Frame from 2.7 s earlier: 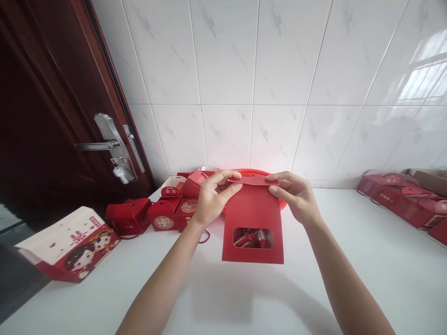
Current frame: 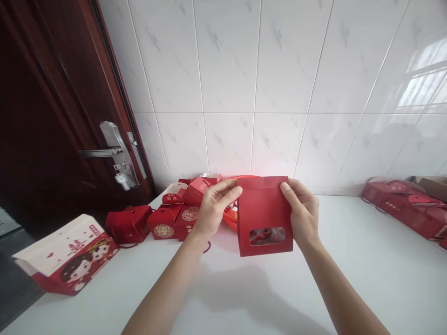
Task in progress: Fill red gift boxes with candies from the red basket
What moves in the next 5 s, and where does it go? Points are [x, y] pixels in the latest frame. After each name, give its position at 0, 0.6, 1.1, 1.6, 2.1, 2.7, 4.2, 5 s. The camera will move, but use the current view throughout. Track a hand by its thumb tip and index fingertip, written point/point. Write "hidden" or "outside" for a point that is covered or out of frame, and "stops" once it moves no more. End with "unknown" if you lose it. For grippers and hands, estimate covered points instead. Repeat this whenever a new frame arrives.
red gift box with window: [265, 216] [264, 217] [264, 218] [257, 222] [260, 222] [274, 227] [384, 241] [384, 241]
red and cream cartoon couple gift box: [71, 257] [71, 257] [71, 257] [71, 257] [71, 257] [71, 257] [71, 257] [155, 265]
left hand: [243, 188]/[246, 186] [241, 189]/[243, 188] [243, 186]/[238, 203] [241, 186]/[243, 191] [242, 186]/[244, 191] [254, 196]/[257, 197] [184, 236]/[190, 237] unknown
right hand: [283, 182]/[274, 182] [281, 185]/[273, 185] [281, 185]/[273, 187] [276, 185]/[270, 190] [277, 185]/[272, 194] [281, 188]/[276, 194] unknown

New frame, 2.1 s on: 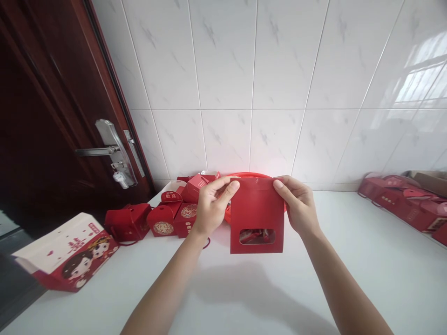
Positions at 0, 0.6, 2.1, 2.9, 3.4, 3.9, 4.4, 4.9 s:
red gift box with window: [257, 216] [271, 220] [383, 228] stops
red and cream cartoon couple gift box: [70, 255] [70, 255] [70, 255] [156, 261] [206, 265] [262, 272] [267, 276] [270, 273]
left hand: [240, 182]/[242, 187] [252, 192]/[255, 193] [184, 232]/[190, 234] unknown

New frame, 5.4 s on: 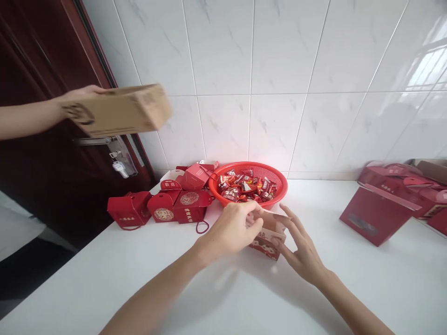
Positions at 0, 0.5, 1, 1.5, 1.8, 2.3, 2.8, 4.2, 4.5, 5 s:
red and cream cartoon couple gift box: [267, 237] [257, 233] stops
bunch of candies with pink packet: hidden hidden hidden hidden hidden [254, 181] [261, 184] [255, 181] [255, 180] [261, 175]
left hand: [260, 220]/[264, 220] [242, 182]/[242, 181] [252, 208]/[258, 199] unknown
right hand: [274, 237]/[271, 217] [293, 226]/[290, 205] [281, 222]/[276, 216] [278, 224]/[272, 219] [288, 208]/[283, 206] [254, 180]/[259, 184] [263, 177]/[269, 178] [259, 177]/[262, 179] [258, 180]/[261, 179] [264, 176]/[268, 176]

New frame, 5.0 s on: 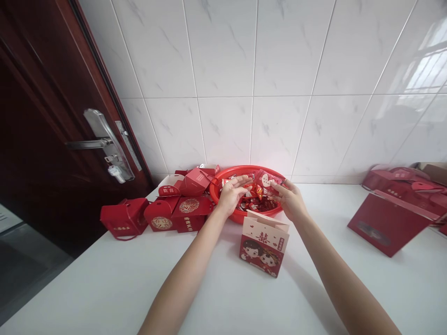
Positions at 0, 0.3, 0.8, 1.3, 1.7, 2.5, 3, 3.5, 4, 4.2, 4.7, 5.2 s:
small white patterned candy: hidden hidden hidden hidden hidden hidden [258, 186] [257, 186] [253, 182] [251, 180] [258, 183] hidden
left hand: [248, 190]/[247, 178] [249, 185]/[248, 178] [251, 186]/[247, 180] [252, 187]/[248, 180] [255, 191]/[253, 184] [259, 195]/[265, 193] [254, 190]/[255, 185] [254, 185]/[253, 179] [256, 184]/[253, 186] [253, 180]/[252, 183] [260, 188]/[260, 185] [259, 188]/[259, 182]

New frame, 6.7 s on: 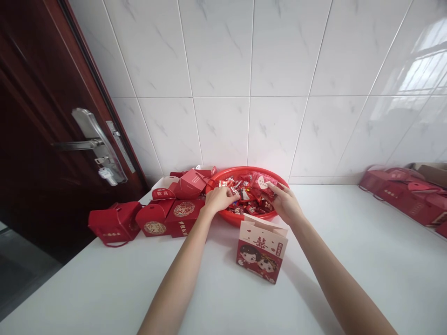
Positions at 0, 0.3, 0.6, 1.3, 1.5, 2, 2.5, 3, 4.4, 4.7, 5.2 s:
red and white wrapped candy: hidden hidden hidden hidden hidden hidden hidden hidden [244, 204] [234, 201] hidden
left hand: [238, 198]/[232, 203] [236, 214]/[240, 206] [235, 215]/[239, 209] [234, 216]/[239, 213] [239, 211]/[241, 199] [246, 203]/[240, 187] [242, 198]/[240, 184] [233, 197]/[239, 192] [234, 203]/[237, 195] [236, 194]/[235, 185] [238, 208]/[244, 206]

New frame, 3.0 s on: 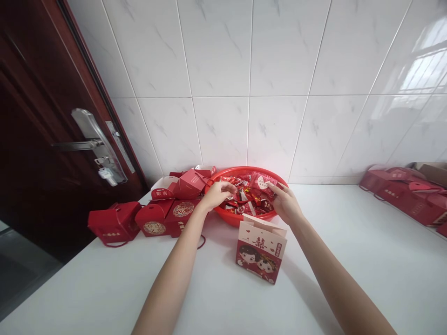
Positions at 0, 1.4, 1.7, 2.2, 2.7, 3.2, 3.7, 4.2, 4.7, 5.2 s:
red and white wrapped candy: hidden [244, 204] [233, 201] hidden hidden hidden hidden hidden hidden hidden
left hand: [232, 197]/[239, 192] [233, 203]/[237, 195] [236, 194]/[234, 185] [238, 208]/[243, 206] [238, 217]/[243, 217] [249, 208]/[243, 211] [253, 202]/[241, 210] [247, 194]/[248, 195] [245, 192]/[247, 188] [243, 194]/[245, 194]

